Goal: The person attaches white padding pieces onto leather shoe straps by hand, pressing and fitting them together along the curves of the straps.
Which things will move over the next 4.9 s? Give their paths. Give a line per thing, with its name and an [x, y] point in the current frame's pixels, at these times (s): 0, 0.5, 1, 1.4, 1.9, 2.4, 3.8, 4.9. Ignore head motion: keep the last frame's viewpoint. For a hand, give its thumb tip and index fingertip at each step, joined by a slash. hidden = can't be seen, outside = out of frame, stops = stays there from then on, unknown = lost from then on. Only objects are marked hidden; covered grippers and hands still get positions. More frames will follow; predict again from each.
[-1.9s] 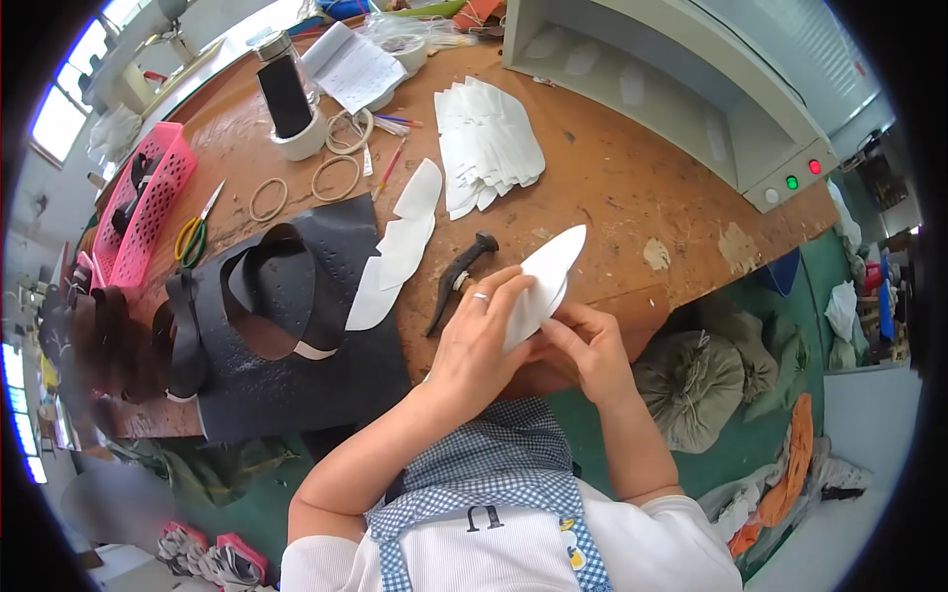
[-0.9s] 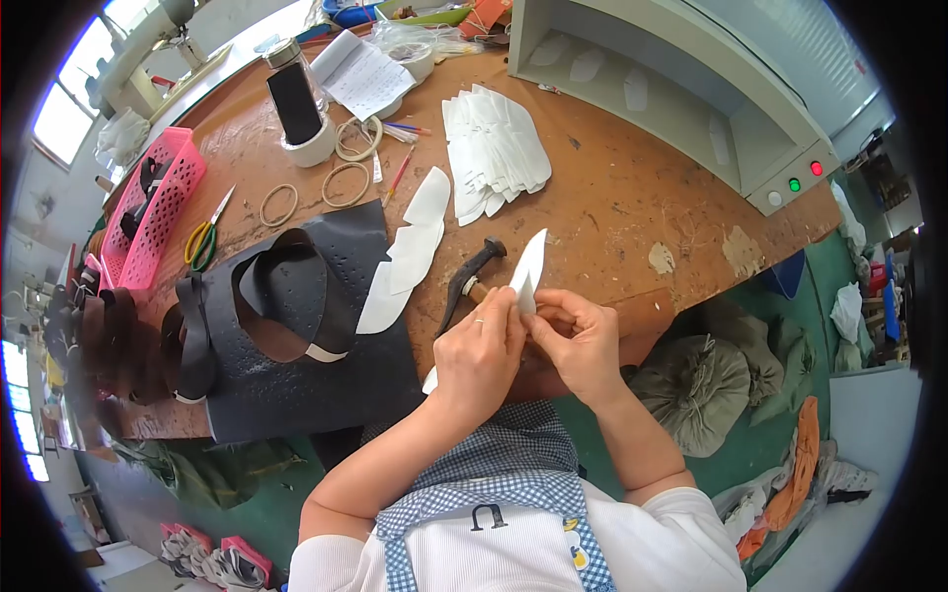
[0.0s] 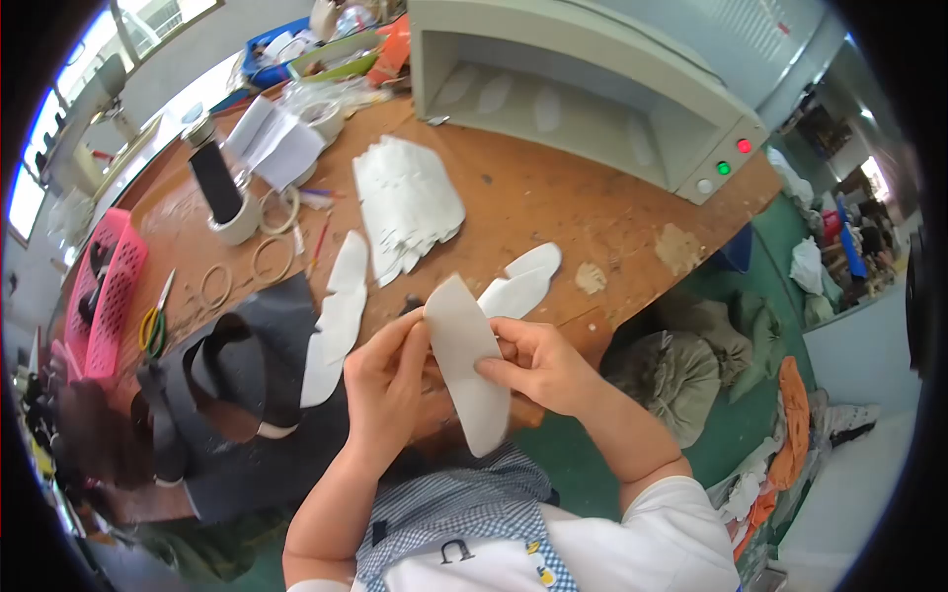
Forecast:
white notched padding piece: [468, 364] [599, 128] stops
white notched padding piece: [547, 110] [547, 110] [539, 98] [546, 110] [552, 112] [560, 106] [326, 466] [292, 423]
left hand: [415, 328]/[421, 306] [451, 393]/[442, 387] [451, 400]/[443, 391] [450, 399]/[441, 391] [446, 398]/[439, 390] [441, 392]/[433, 385] [323, 504]/[315, 479] [270, 427]/[274, 411]
right hand: [486, 358]/[467, 334] [605, 122]/[604, 116] [538, 121]/[553, 113] [543, 112]/[555, 116] [564, 116]/[568, 118] [556, 102]/[558, 102] [333, 432]/[320, 425] [296, 418]/[287, 389]

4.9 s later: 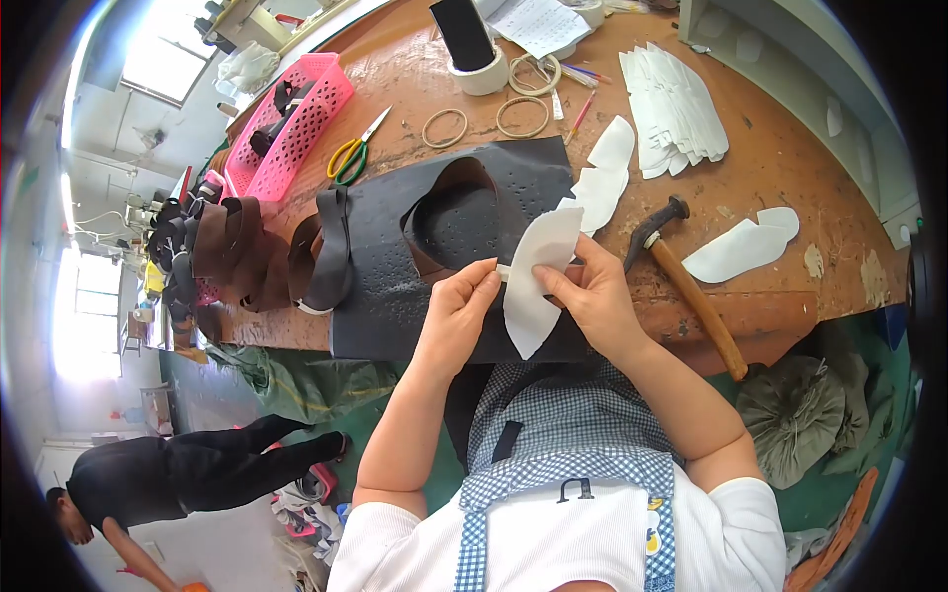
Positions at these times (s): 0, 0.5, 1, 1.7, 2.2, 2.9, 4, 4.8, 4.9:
white notched padding piece: [536, 275] [531, 275] [530, 274] [501, 279] [517, 259] [526, 270] [507, 276] [496, 292] [495, 293]
black and brown leather strap: [459, 222] [456, 224] [455, 225] [442, 236] [443, 243] [448, 236] [440, 244] [434, 251] [434, 252]
left hand: [499, 274]/[502, 260] [500, 277]/[508, 266] [499, 280]/[505, 273] [485, 292]/[491, 288] [484, 272]/[504, 266] [469, 267]/[488, 260] [485, 284]/[496, 277] [472, 305]/[484, 300] [472, 306]/[484, 302]
right hand: [540, 271]/[538, 239] [533, 266]/[532, 239] [529, 269]/[530, 246] [514, 264]/[519, 258] [525, 276]/[534, 268] [539, 270]/[538, 238] [516, 286]/[512, 250] [501, 274]/[501, 255] [501, 274]/[501, 255]

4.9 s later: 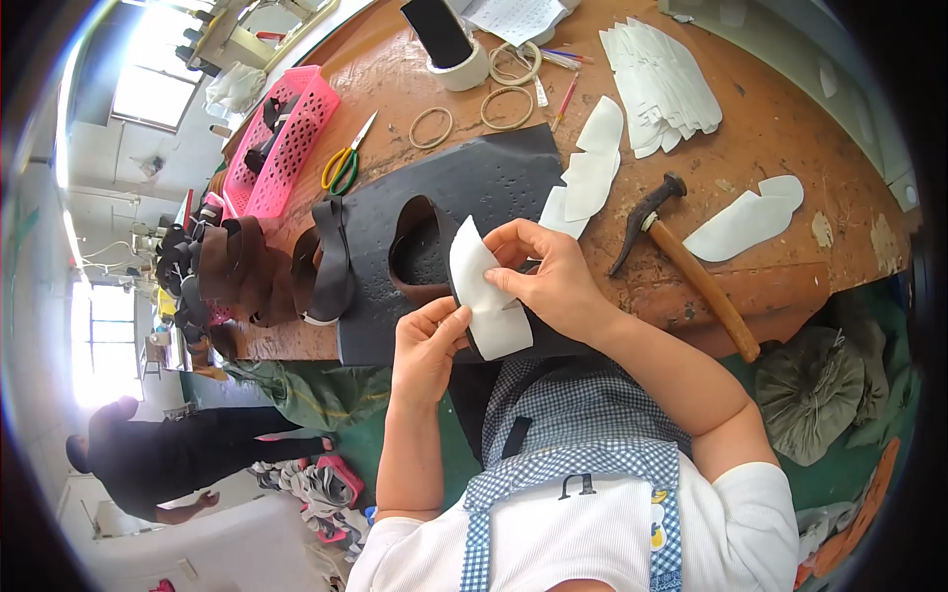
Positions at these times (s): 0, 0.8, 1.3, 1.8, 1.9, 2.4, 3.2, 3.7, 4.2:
white notched padding piece: [487, 292] [482, 319] [485, 321] [474, 320] [470, 318] [473, 317] [485, 279] [533, 285] [562, 256]
black and brown leather strap: [427, 255] [424, 270] [428, 269] [439, 265] [436, 264] [472, 249] [424, 248] [446, 242] [409, 232]
left hand: [465, 307]/[478, 302] [483, 334]/[479, 309] [484, 339]/[471, 300] [470, 343]/[454, 301] [468, 342]/[454, 299] [463, 328]/[458, 304] [466, 291]/[460, 267] [433, 305]/[439, 282] [347, 255]/[356, 230]
right hand: [491, 273]/[489, 253] [482, 285]/[488, 269] [490, 286]/[506, 250] [500, 263]/[501, 255] [505, 259]/[493, 264] [506, 266]/[510, 235] [501, 304]/[500, 305] [542, 250]/[523, 253] [612, 237]/[584, 237]

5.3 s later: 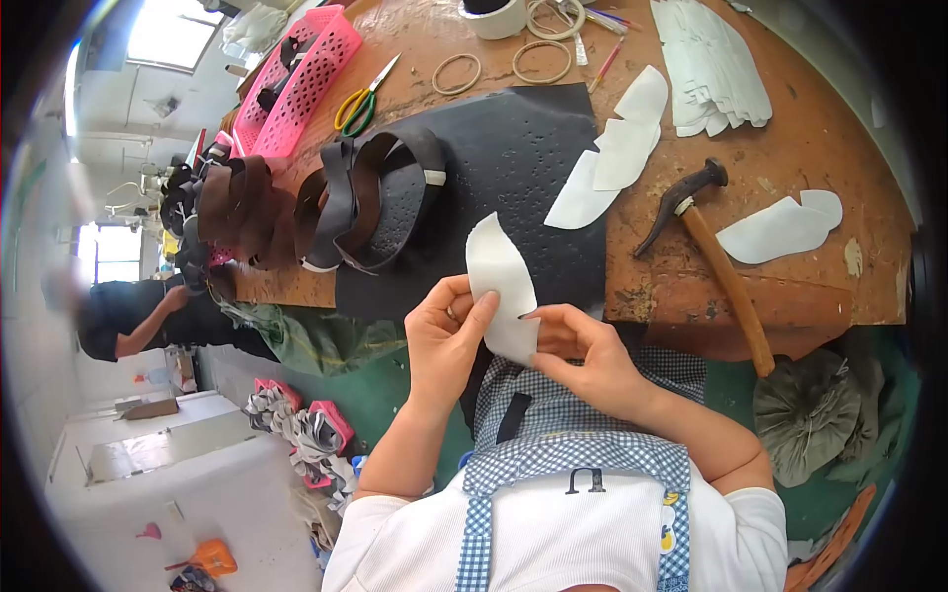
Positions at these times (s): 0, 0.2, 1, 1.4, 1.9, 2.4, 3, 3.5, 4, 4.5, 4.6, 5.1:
white notched padding piece: [501, 289] [514, 286] [531, 237] [489, 241] [487, 248] [488, 249] [488, 246] [493, 257] [498, 261] [484, 284] [486, 287] [481, 299]
black and brown leather strap: [393, 200] [393, 200] [426, 206] [409, 220] [413, 220] [409, 221] [409, 220] [414, 227] [418, 232] [416, 237] [420, 240] [426, 245]
left hand: [492, 297]/[492, 283] [505, 310]/[502, 291] [443, 214]/[455, 210] [452, 249]/[471, 234] [449, 253]/[475, 233] [448, 252]/[475, 236] [446, 253]/[474, 239] [477, 276]/[481, 256] [485, 290]/[486, 258] [480, 291]/[481, 270] [480, 296]/[481, 270] [475, 314]/[475, 276]
right hand: [533, 355]/[529, 326] [526, 344]/[522, 317] [557, 246]/[538, 228] [514, 246]/[502, 225] [512, 249]/[503, 226] [515, 246]/[506, 231] [516, 247]/[509, 233] [509, 251]/[517, 226] [506, 232]/[517, 200] [492, 253]/[491, 231] [494, 245]/[491, 233] [486, 253]/[490, 231]

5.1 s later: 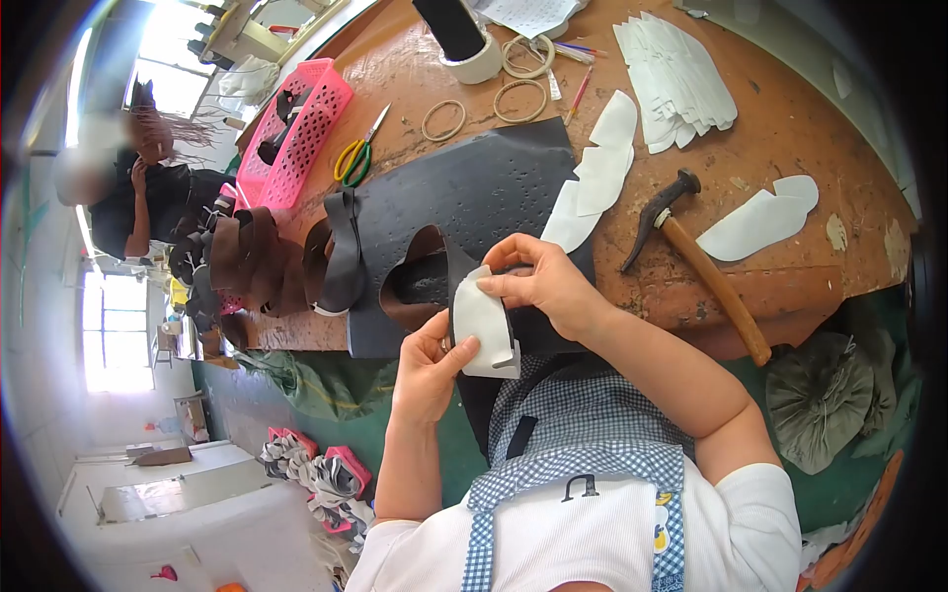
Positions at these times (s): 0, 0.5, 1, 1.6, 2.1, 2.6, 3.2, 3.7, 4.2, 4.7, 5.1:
white notched padding piece: [483, 326] [480, 331] [426, 235] [455, 269] [438, 300] [458, 304] [468, 305] [498, 314] [509, 317] [513, 325] [514, 314]
black and brown leather strap: [430, 281] [438, 276] [439, 217] [465, 230] [414, 247] [440, 255] [454, 252] [474, 256] [490, 260] [476, 256] [459, 250]
left hand: [478, 340]/[476, 306] [473, 346]/[471, 316] [376, 248]/[367, 235] [442, 281]/[412, 253] [445, 313]/[422, 296] [453, 308]/[444, 284] [466, 298]/[455, 285] [478, 297]/[472, 287] [502, 295]/[491, 284] [509, 296]/[511, 280] [458, 274]/[474, 268]
right hand: [484, 283]/[485, 264] [493, 275]/[494, 240] [470, 268]/[458, 233] [485, 266]/[468, 250] [454, 242]/[448, 242] [480, 333]/[478, 295] [488, 339]/[484, 308] [513, 339]/[502, 305] [521, 343]/[504, 308] [515, 330]/[503, 318] [510, 281]/[534, 312]

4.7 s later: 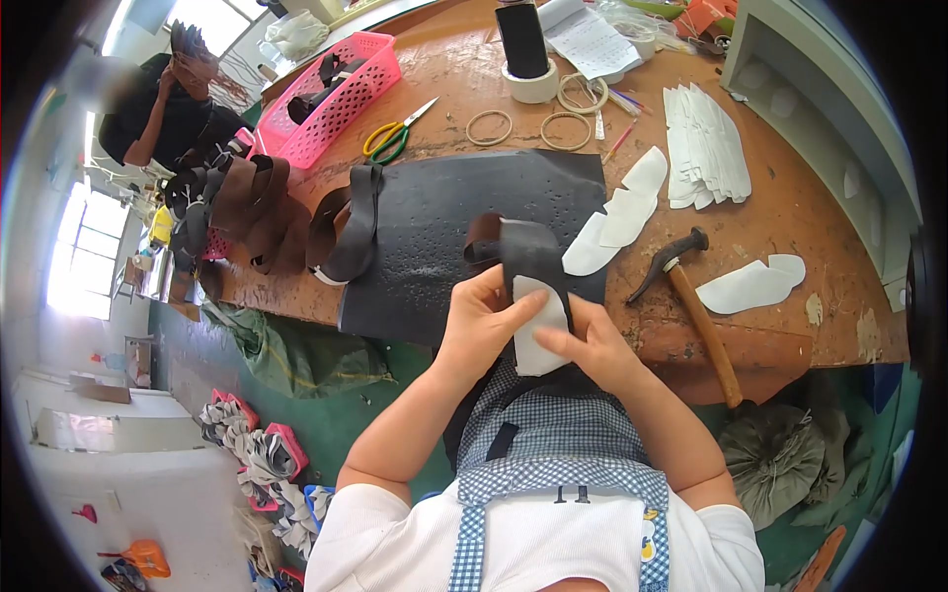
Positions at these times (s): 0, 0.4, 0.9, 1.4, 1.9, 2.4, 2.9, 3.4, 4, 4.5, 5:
white notched padding piece: [539, 324] [544, 313] [538, 304] [520, 275] [512, 261] [515, 281] [502, 311] [492, 293] [498, 297] [401, 312] [295, 249]
black and brown leather strap: [520, 255] [508, 244] [491, 235] [491, 221] [475, 231] [506, 217] [454, 258] [468, 253] [486, 222] [473, 294] [364, 256]
left hand: [543, 297]/[544, 283] [501, 265]/[516, 264] [484, 259]/[498, 254] [516, 290]/[530, 282] [534, 308]/[536, 297] [517, 303]/[522, 294] [446, 242]/[452, 247] [498, 293]/[501, 283] [502, 293]/[505, 286] [416, 315]/[430, 311] [263, 207]/[268, 182]
right hand: [541, 329]/[529, 317] [553, 282]/[561, 317] [549, 258]/[549, 302] [537, 221]/[528, 270] [536, 203]/[529, 265] [512, 248]/[528, 280] [508, 279]/[514, 315] [519, 278]/[522, 290] [505, 262]/[526, 274] [538, 339]/[478, 331] [487, 304]/[498, 242]

